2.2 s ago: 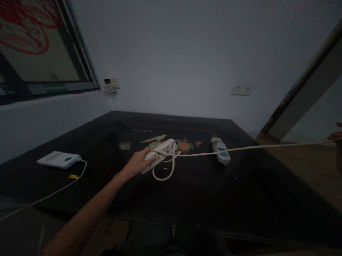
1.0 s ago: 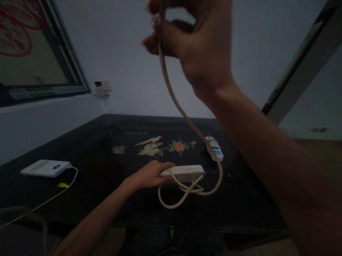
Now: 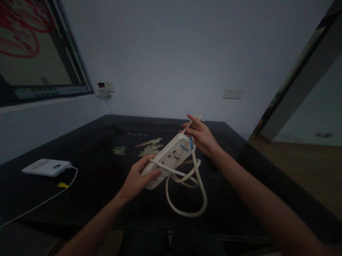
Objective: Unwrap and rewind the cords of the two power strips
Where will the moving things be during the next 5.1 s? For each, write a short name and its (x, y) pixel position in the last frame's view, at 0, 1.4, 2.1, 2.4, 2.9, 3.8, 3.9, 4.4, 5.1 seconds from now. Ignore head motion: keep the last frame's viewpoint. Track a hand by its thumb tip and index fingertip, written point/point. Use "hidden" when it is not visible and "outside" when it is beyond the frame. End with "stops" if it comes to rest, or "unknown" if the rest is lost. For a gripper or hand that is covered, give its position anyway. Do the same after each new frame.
white Philips power strip with cream cord: (168, 161) (159, 162) (168, 170) (167, 169) (168, 168) (164, 165) (164, 165) (176, 174) (177, 178)
left hand: (160, 170)/(159, 159) (158, 166)/(155, 154) (164, 195)/(166, 163) (161, 180)/(164, 162) (164, 176)/(153, 158) (152, 176)/(150, 159) (155, 179)/(150, 160) (169, 187)/(163, 164) (177, 188)/(176, 176)
right hand: (185, 128)/(187, 115) (222, 148)/(229, 144) (233, 149)/(244, 155) (229, 148)/(229, 148) (219, 148)/(217, 146) (200, 175)/(190, 172) (199, 176)/(190, 178) (201, 158)/(200, 158) (185, 157)/(185, 156)

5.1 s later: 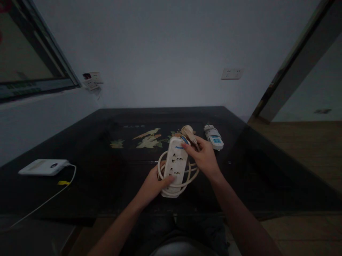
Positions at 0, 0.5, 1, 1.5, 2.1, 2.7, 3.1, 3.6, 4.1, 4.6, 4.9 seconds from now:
white Philips power strip with cream cord: (175, 166) (163, 161) (159, 159) (162, 160) (161, 163) (173, 174) (161, 170) (164, 169) (146, 154) (154, 158) (159, 162)
left hand: (176, 175)/(174, 164) (165, 164)/(166, 162) (159, 163)/(159, 159) (163, 168)/(161, 161) (160, 167)/(157, 159) (167, 184)/(159, 167) (158, 176)/(156, 164) (161, 168)/(164, 163) (145, 158)/(143, 149) (154, 158)/(152, 151) (159, 161)/(157, 153)
right hand: (181, 144)/(182, 143) (197, 140)/(190, 143) (205, 163)/(198, 165) (183, 167)/(180, 171) (189, 159)/(187, 159) (189, 156)/(199, 150) (188, 165)/(183, 154) (184, 173)/(179, 163) (205, 170)/(201, 171) (224, 170)/(230, 164) (222, 161)/(219, 156)

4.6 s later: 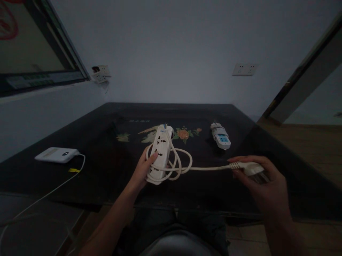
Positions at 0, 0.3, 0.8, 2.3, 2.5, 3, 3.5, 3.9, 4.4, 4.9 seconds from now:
white Philips power strip with cream cord: (160, 153) (165, 157) (178, 168) (179, 164) (180, 163) (179, 166) (173, 167) stops
left hand: (159, 152)/(157, 145) (165, 156)/(162, 148) (176, 169)/(175, 154) (168, 163)/(173, 152) (169, 161)/(173, 153) (172, 165)/(176, 157) (166, 166)/(170, 155) (168, 168)/(171, 164) (172, 177)/(172, 156) (173, 172)/(171, 152)
right hand: (232, 169)/(239, 163) (230, 160)/(227, 154) (187, 156)/(190, 134) (198, 149)/(197, 134) (196, 152)/(197, 136) (195, 151)/(195, 138) (214, 139)/(205, 137) (223, 139)/(217, 148) (183, 150)/(186, 144) (173, 158)/(173, 148)

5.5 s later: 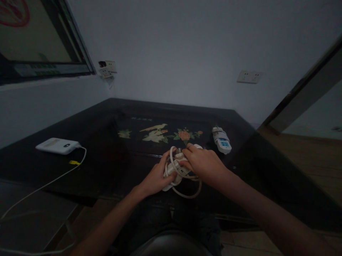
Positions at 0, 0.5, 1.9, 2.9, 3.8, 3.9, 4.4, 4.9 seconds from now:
white Philips power strip with cream cord: (177, 168) (175, 167) (167, 152) (169, 153) (178, 155) (178, 153) (178, 151) (162, 138)
left hand: (178, 173)/(174, 149) (174, 171)/(170, 150) (165, 158)/(158, 144) (165, 157)/(161, 147) (169, 169)/(170, 167) (168, 167)/(170, 165) (171, 167)/(172, 163) (153, 149)/(155, 151)
right hand: (181, 161)/(184, 155) (176, 162)/(179, 156) (190, 150)/(191, 138) unknown

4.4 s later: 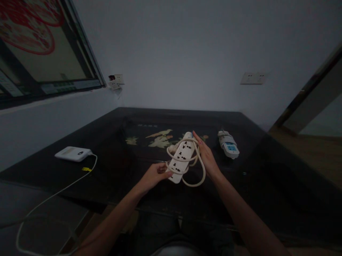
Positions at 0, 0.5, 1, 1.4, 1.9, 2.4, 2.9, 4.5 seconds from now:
white Philips power strip with cream cord: (182, 156) (166, 145) (149, 137) (149, 138) (145, 136) stops
left hand: (176, 174)/(177, 169) (158, 155)/(160, 157) (146, 144)/(146, 147) (145, 144)/(144, 146) (140, 143)/(139, 145) (141, 142)/(139, 143) (140, 144)/(134, 145) (130, 143)/(127, 141)
right hand: (199, 140)/(193, 132) (211, 139)/(203, 136) (197, 153)/(191, 159) (191, 159)/(188, 163) (190, 162)/(188, 165) (189, 163)/(188, 165) (193, 160)/(191, 162) unknown

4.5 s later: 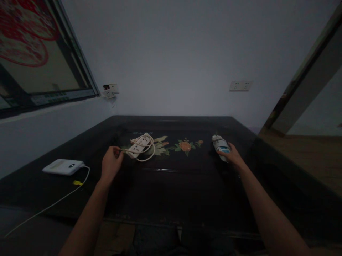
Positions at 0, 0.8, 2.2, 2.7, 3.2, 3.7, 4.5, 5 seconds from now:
power strip with blue sockets and grey cord: hidden (183, 159) (190, 161) (192, 153) (200, 150) (195, 165) (214, 156) (215, 138)
left hand: (125, 153)/(122, 150) (175, 157)/(176, 156) unknown

